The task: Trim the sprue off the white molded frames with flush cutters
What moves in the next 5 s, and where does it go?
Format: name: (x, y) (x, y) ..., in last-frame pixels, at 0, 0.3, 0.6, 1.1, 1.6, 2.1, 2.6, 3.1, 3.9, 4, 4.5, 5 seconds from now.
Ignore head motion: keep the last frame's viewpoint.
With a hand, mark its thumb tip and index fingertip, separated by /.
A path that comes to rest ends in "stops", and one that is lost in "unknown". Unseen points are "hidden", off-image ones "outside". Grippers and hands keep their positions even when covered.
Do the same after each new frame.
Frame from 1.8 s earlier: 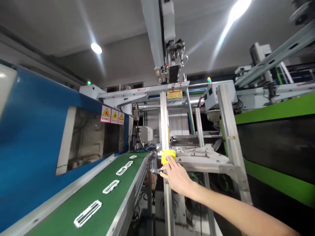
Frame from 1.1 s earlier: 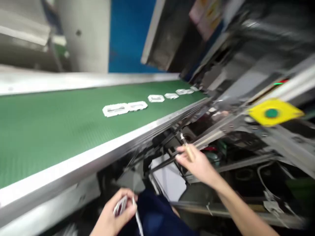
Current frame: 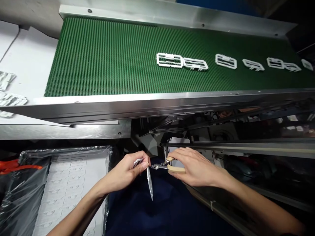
flush cutters with tan handles: (167, 165) (167, 166) (168, 164) (179, 149) (169, 153) (168, 152) (171, 152) (156, 138) (164, 144) (164, 144) (154, 153) (153, 151)
bunch of white molded frames: (146, 174) (149, 176) (151, 177) (150, 169) (145, 164) (144, 166) (146, 165) (149, 164) (140, 155) (139, 155) (137, 156) (136, 156)
left hand: (150, 161)/(148, 168) (153, 162)/(150, 169) (156, 161)/(153, 169) (157, 162)/(155, 159) (143, 147)/(154, 146) (143, 148)/(155, 150) (145, 148)/(155, 149) (152, 145)/(156, 144) (136, 138)/(142, 138) (134, 138)/(141, 137) (131, 140)/(137, 138) (130, 140)/(137, 138)
right hand: (173, 171)/(170, 163) (172, 170)/(171, 160) (176, 166)/(181, 162) (178, 154)/(186, 156) (170, 156)/(170, 150) (169, 156)/(170, 151) (169, 155)/(174, 154) (151, 144)/(153, 143) (163, 148)/(162, 146) (162, 148)/(161, 146) (149, 158)/(151, 156) (146, 160)/(150, 158)

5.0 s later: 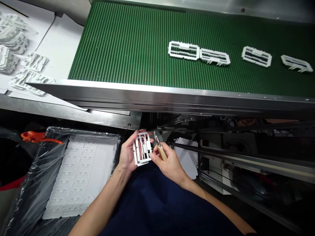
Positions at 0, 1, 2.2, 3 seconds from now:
flush cutters with tan handles: (160, 147) (151, 148) (80, 134) (66, 124)
bunch of white molded frames: (142, 149) (129, 155) (65, 181) (72, 168)
white molded frame: hidden hidden (51, 150) (43, 145)
left hand: (138, 132)/(145, 131) (124, 137)/(127, 139) (59, 160)/(70, 162) (59, 150)/(71, 151)
right hand: (152, 154)/(155, 154) (141, 155)/(146, 154) (69, 146)/(74, 143) (59, 134)/(63, 132)

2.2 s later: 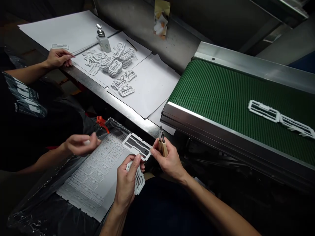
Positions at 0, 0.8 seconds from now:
flush cutters with tan handles: (162, 144) (155, 131)
bunch of white molded frames: (137, 178) (142, 169)
white molded frame: (137, 146) (134, 140)
left hand: (139, 157)/(142, 162) (140, 148)/(143, 152)
right hand: (152, 150)/(155, 148) (148, 137)/(150, 136)

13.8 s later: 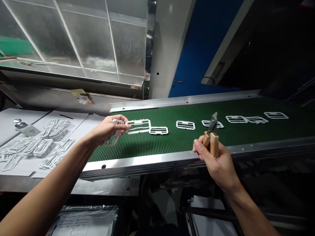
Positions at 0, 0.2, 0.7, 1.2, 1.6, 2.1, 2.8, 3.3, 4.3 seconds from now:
flush cutters with tan handles: (212, 136) (186, 162) (168, 199) (165, 200) (164, 206) outside outside (194, 214) (184, 222)
bunch of white molded frames: (115, 133) (118, 180) (123, 224) (122, 222) (127, 217) (141, 234) (150, 235) outside outside
white molded frame: (138, 126) (148, 186) (151, 217) (148, 219) (147, 229) outside outside outside (155, 235)
left hand: (132, 129)/(128, 127) (139, 171)/(135, 168) (140, 207)/(140, 209) (139, 208)/(137, 214) (140, 213)/(138, 219) outside outside (166, 231)/(168, 220) (157, 206)/(169, 228)
right hand: (195, 145)/(197, 150) (172, 176)/(177, 176) (161, 211)/(166, 212) (158, 214)/(163, 212) (154, 225)/(160, 223) outside/(180, 235) outside (197, 226)/(205, 226) (188, 227)/(188, 220)

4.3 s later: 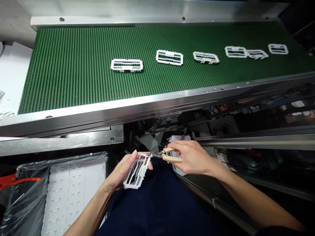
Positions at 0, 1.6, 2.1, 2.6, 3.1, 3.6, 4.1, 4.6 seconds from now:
flush cutters with tan handles: (166, 155) (183, 151) (179, 152) (174, 154) (183, 131) (173, 143) (174, 154) (175, 183)
bunch of white molded frames: (136, 172) hidden (93, 54) (77, 45) (131, 171) (129, 160) (141, 159) (146, 178)
white molded frame: (127, 66) (127, 66) (121, 56) (112, 52) (156, 149) (158, 161) (159, 173) (156, 204)
right hand: (169, 158)/(169, 154) (177, 156)/(177, 150) unknown

